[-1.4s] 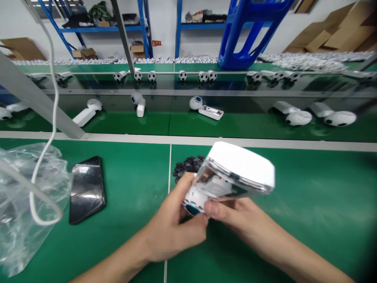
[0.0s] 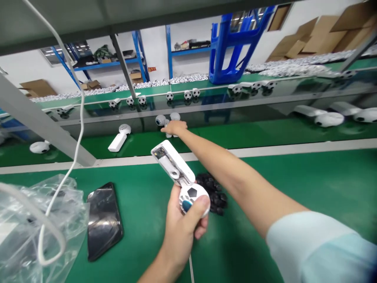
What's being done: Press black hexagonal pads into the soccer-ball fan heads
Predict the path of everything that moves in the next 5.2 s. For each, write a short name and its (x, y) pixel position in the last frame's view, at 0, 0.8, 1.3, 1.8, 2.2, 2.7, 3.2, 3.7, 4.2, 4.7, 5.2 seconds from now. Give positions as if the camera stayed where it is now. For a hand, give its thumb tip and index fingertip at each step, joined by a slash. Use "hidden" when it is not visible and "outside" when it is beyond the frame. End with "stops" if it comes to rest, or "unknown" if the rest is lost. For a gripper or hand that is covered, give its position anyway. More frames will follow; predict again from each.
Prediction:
white soccer-ball handheld fan: (181, 179) (187, 184) (189, 188) (197, 196) (195, 196) (202, 198) (200, 198) (188, 194) (197, 200) (195, 202) (203, 206)
white soccer-ball handheld fan: (165, 123) (307, 179) (305, 182) stops
white soccer-ball handheld fan: (176, 120) (347, 177) (364, 195) stops
black polygonal pad: hidden hidden hidden hidden (236, 230) (240, 236) (234, 230) (194, 185) (205, 199) (213, 207) (216, 209)
left hand: (208, 189)/(197, 183) (211, 191)/(171, 168) (204, 194)/(206, 186) (233, 226)/(231, 203) (235, 234)/(243, 208) (237, 247)/(245, 223) (249, 240)/(232, 207) (215, 199)/(193, 178) (221, 218)/(204, 186) (229, 226)/(208, 189) (233, 227)/(217, 193)
right hand: (165, 130)/(168, 126) (296, 189)/(293, 163) (236, 180)/(231, 179) unknown

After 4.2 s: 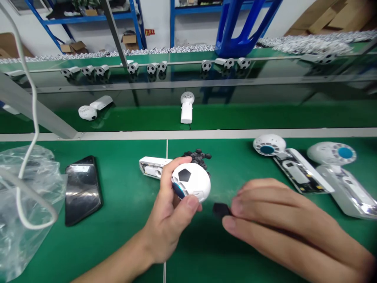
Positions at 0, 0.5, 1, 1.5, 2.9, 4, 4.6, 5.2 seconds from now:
white soccer-ball handheld fan: (176, 175) (171, 177) (175, 180) (173, 189) (182, 182) (192, 198) (178, 207) (192, 210)
black polygonal pad: (184, 175) (190, 182) (192, 185) (190, 195) hidden hidden hidden hidden
black polygonal pad: hidden (207, 201) (207, 206) hidden (185, 174) (206, 188) hidden hidden
black polygonal pad: hidden hidden hidden hidden (229, 206) hidden (186, 164) (196, 169)
left hand: (196, 193)/(186, 162) (203, 201)/(189, 164) (207, 202)/(197, 169) (226, 221)/(198, 175) (190, 193)/(189, 156) (229, 227)/(215, 172) (195, 175)/(181, 160) (197, 181)/(188, 157)

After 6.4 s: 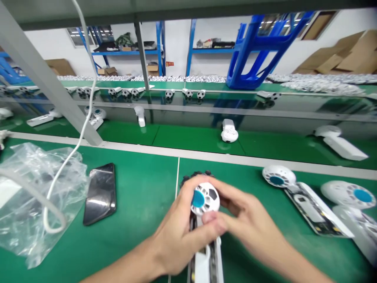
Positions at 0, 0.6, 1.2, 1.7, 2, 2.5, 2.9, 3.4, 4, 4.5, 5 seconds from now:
white soccer-ball handheld fan: (205, 224) (212, 128) stops
white soccer-ball handheld fan: (140, 116) (147, 115) (181, 169) (187, 177) (192, 175) (222, 189) (230, 202) (226, 222) (189, 172) (188, 172) (191, 177)
black polygonal pad: hidden hidden hidden hidden (218, 194) hidden hidden hidden (194, 184) (191, 184) (199, 194)
black polygonal pad: hidden hidden hidden hidden hidden hidden hidden hidden hidden (222, 191) (233, 224)
left hand: (222, 217)/(208, 178) (196, 200)/(204, 201) (175, 182)/(172, 162) (201, 189)/(202, 184) (204, 190)/(203, 184) (211, 209)/(216, 190) (218, 221)/(218, 198) (221, 220)/(217, 197) (209, 192)/(200, 185) (208, 191)/(201, 186) (209, 211)/(206, 195)
right hand: (199, 208)/(192, 179) (151, 125)/(153, 120) (187, 147)/(185, 158) (212, 206)/(205, 201) (221, 199)/(213, 196) (212, 217)/(213, 195) (213, 216)/(199, 196) (213, 220)/(200, 193) (223, 199)/(213, 196) (229, 193)/(219, 189) (250, 233)/(236, 239)

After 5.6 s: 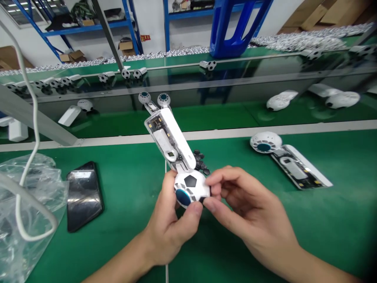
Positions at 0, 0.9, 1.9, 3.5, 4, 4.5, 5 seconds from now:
white soccer-ball handheld fan: (180, 164) (157, 152) (179, 175) (162, 180) (180, 197) (189, 189) (190, 189)
black polygonal pad: (202, 200) hidden (189, 173) hidden hidden hidden hidden
black polygonal pad: hidden hidden (205, 194) (142, 162) (175, 166) (186, 173) (186, 174)
black polygonal pad: hidden hidden hidden hidden (211, 199) (222, 210) (222, 211)
left hand: (201, 197)/(196, 176) (169, 156)/(148, 144) (197, 184)/(188, 165) (163, 167)/(159, 164) (181, 178)/(178, 158) (192, 192)/(189, 161) (191, 195)/(187, 160)
right hand: (205, 198)/(205, 181) (214, 171)/(208, 168) (212, 193)/(208, 194) (201, 200)/(194, 199) (223, 211)/(207, 214) (243, 227)/(224, 215) (238, 235)/(223, 222)

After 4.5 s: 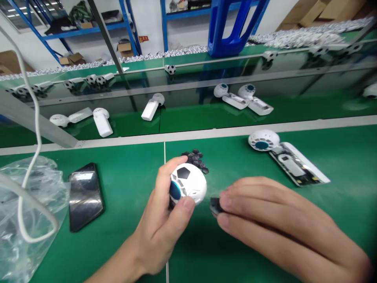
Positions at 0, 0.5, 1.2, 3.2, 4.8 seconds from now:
white soccer-ball handheld fan: (186, 187) (186, 187) (199, 198) (182, 205) (201, 219)
white soccer-ball handheld fan: (229, 96) (229, 96) (229, 96) (361, 139) (368, 156)
white soccer-ball handheld fan: (255, 99) (255, 99) (255, 99) outside outside
black polygonal pad: (183, 172) (182, 173) (198, 186) hidden hidden
black polygonal pad: (216, 206) (217, 207) (212, 211) (180, 171) (191, 182)
left hand: (189, 190)/(186, 160) (188, 193)/(184, 159) (204, 210)/(203, 169) (191, 179)/(174, 162) (201, 203)/(196, 169)
right hand: (238, 222)/(217, 211) (233, 230)/(216, 217) (198, 220)/(188, 166) (298, 153)/(296, 146) (253, 225)/(227, 218)

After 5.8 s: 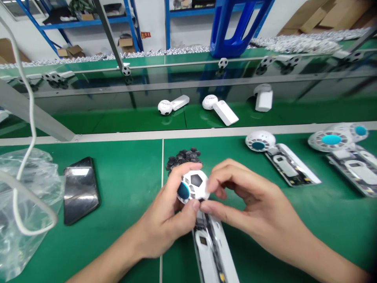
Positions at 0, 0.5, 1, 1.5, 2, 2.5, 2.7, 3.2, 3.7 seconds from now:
white soccer-ball handheld fan: (202, 216) (203, 229) (181, 96) (201, 93) stops
white soccer-ball handheld fan: (343, 157) (343, 157) (343, 157) (343, 157) (372, 164) (247, 176) (205, 180) (177, 161) (173, 158)
black polygonal pad: (196, 180) (208, 192) hidden hidden hidden hidden hidden hidden hidden
left hand: (204, 202)/(204, 168) (226, 234)/(218, 187) unknown
right hand: (202, 201)/(208, 192) (193, 223)/(191, 197) (173, 110)/(152, 89) (293, 100)/(294, 107) (364, 131)/outside unknown

